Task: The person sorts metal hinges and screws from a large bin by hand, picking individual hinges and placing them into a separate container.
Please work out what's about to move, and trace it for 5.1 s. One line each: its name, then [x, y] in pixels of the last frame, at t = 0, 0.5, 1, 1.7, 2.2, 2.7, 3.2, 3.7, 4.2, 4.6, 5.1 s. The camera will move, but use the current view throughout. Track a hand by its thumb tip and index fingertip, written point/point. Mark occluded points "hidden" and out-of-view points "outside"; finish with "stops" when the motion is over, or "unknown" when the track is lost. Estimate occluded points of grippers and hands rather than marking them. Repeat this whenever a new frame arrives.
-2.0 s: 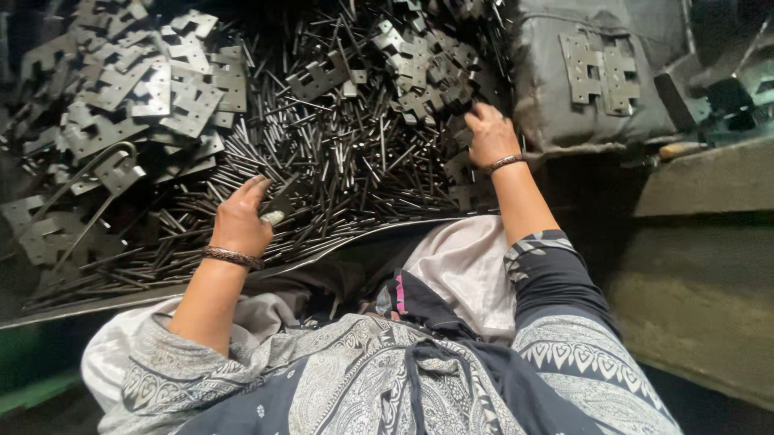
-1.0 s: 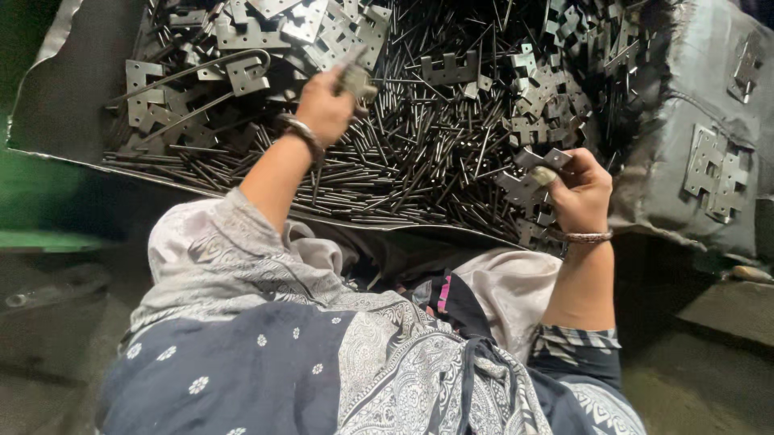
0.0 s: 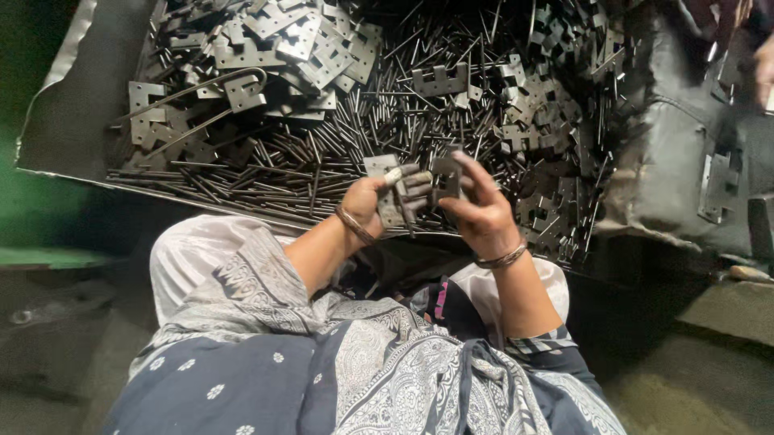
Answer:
notched steel hinge leaf: [447, 179] [451, 171] [587, 174] [709, 172] hidden hidden hidden hidden hidden hidden hidden
notched steel hinge leaf: [386, 187] [433, 172] [564, 169] [694, 169] hidden hidden hidden hidden hidden hidden hidden
notched steel hinge leaf: hidden hidden [310, 113] [250, 114] [386, 169] [381, 181] [401, 183] [467, 187] [743, 178] [688, 150] [688, 150]
notched steel hinge leaf: hidden hidden hidden hidden [548, 203] [531, 173] [420, 187] [480, 184] [767, 183] [709, 153] [709, 153]
notched steel hinge leaf: hidden hidden hidden hidden hidden hidden hidden hidden hidden [333, 90] [380, 196]
left hand: [392, 168]/[413, 165] [353, 127]/[349, 89] [318, 114]/[317, 112] [274, 133]/[269, 114] [403, 176]/[390, 167] [384, 189]/[386, 180] [403, 166]/[420, 161] [327, 101]/[317, 56] [329, 85]/[325, 72] [330, 89]/[326, 73] [367, 182]/[368, 163]
right hand: [449, 204]/[435, 195] [452, 191]/[455, 156] [578, 196]/[596, 167] [561, 223]/[553, 206] [547, 223]/[549, 208] [532, 193]/[557, 168] [437, 203]/[447, 168] [491, 194]/[490, 168] [729, 187]/outside [591, 179]/[598, 152] [549, 209]/[549, 185]

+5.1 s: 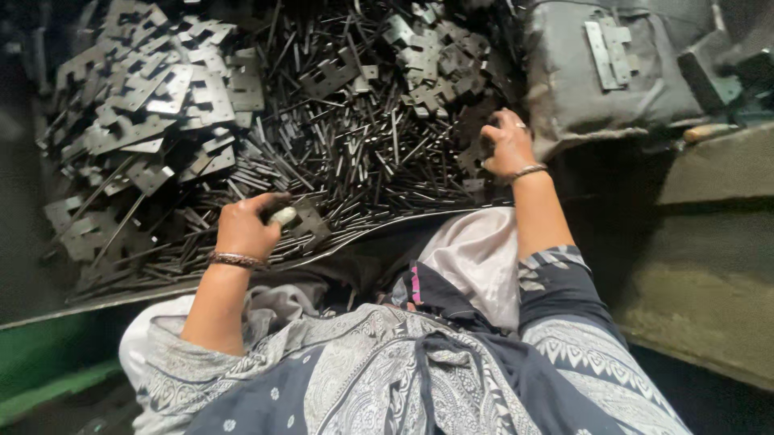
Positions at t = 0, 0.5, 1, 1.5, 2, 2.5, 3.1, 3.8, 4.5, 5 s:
notched steel hinge leaf: [307, 222] [280, 180] [185, 178] [314, 163] [300, 198] [429, 112] [481, 87] [547, 57] stops
notched steel hinge leaf: [481, 143] [466, 142] [397, 133] [400, 136] [306, 180] [446, 110] [599, 54] [562, 53] stops
notched steel hinge leaf: hidden [268, 231] [268, 231] [268, 231] [268, 231] [271, 217] [299, 200] [285, 157] [206, 178] [328, 182]
notched steel hinge leaf: hidden hidden hidden hidden hidden hidden hidden [463, 135] [413, 131] [315, 185]
left hand: [290, 214]/[284, 195] [262, 192]/[254, 178] [231, 192]/[213, 135] [317, 178]/[305, 164] [301, 179]/[306, 161] [290, 226]/[261, 182] [282, 199]/[277, 187] [303, 158]/[304, 156] [230, 154]/[233, 152] [307, 165]/[328, 162]
right hand: [492, 157]/[482, 135] [487, 119]/[485, 86] [422, 117]/[425, 87] [421, 120]/[420, 105] [353, 177]/[344, 135] [453, 123]/[454, 88] [549, 74]/[553, 33] [454, 147]/[460, 137] [421, 143]/[421, 122] [331, 223]/[313, 192]

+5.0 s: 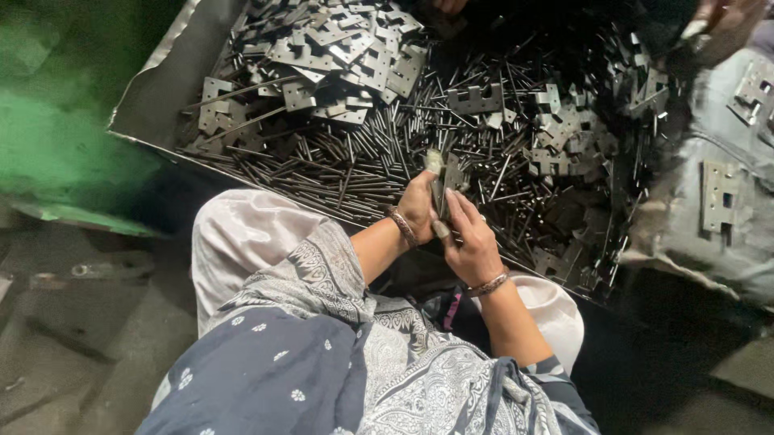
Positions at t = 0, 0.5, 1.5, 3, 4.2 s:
U-shaped wire rake: [244, 106] [244, 106] [313, 117] [322, 6] [320, 128]
notched steel hinge leaf: [438, 191] [458, 182] outside hidden hidden
notched steel hinge leaf: [455, 187] [475, 193] outside hidden hidden
left hand: [437, 168]/[456, 175] [473, 192]/[482, 179] [306, 141]/[300, 129] [260, 87]/[236, 66] [394, 182]/[362, 103]
right hand: [441, 224]/[447, 192] [458, 222]/[468, 191] [695, 208]/[714, 188] [357, 56]/outside [399, 159]/[385, 127]

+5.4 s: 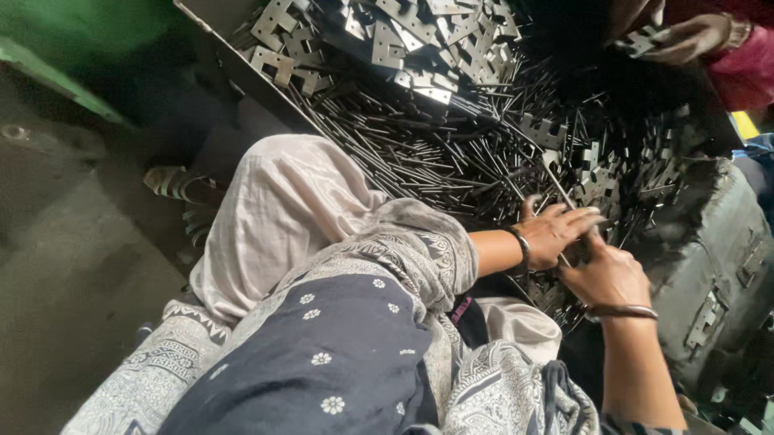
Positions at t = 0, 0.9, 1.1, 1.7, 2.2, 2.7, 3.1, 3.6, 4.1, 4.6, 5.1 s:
U-shaped wire rake: [547, 199] [435, 130] [470, 133] [534, 228] [567, 208] [479, 30] outside [452, 75] [426, 203] [454, 199] [625, 280]
heap of steel pins: [447, 157] [441, 149] [448, 147] [486, 183] [479, 173] stops
heap of steel hinge leaves: [423, 36] [423, 36] [423, 36] [423, 36] [423, 36] [423, 36] [422, 22] [427, 26] [417, 84] [410, 82] [417, 73]
left hand: [564, 259]/[603, 212] [499, 171]/[484, 117] [523, 197]/[522, 134] [536, 287]/[583, 257] [548, 275]/[608, 245] [327, 53]/outside [344, 82]/[325, 28] [338, 31]/outside [336, 23]/outside [319, 52]/[313, 25] [294, 68]/[287, 40]
right hand: [562, 266]/[591, 226] [486, 180]/[493, 148] [509, 197]/[518, 160] [545, 296]/[572, 263] [551, 278]/[580, 250] [481, 102]/[507, 65] [454, 47]/[474, 31] [481, 135]/[484, 89] [480, 262]/[478, 205] [489, 263]/[498, 211] [585, 287]/[602, 306]

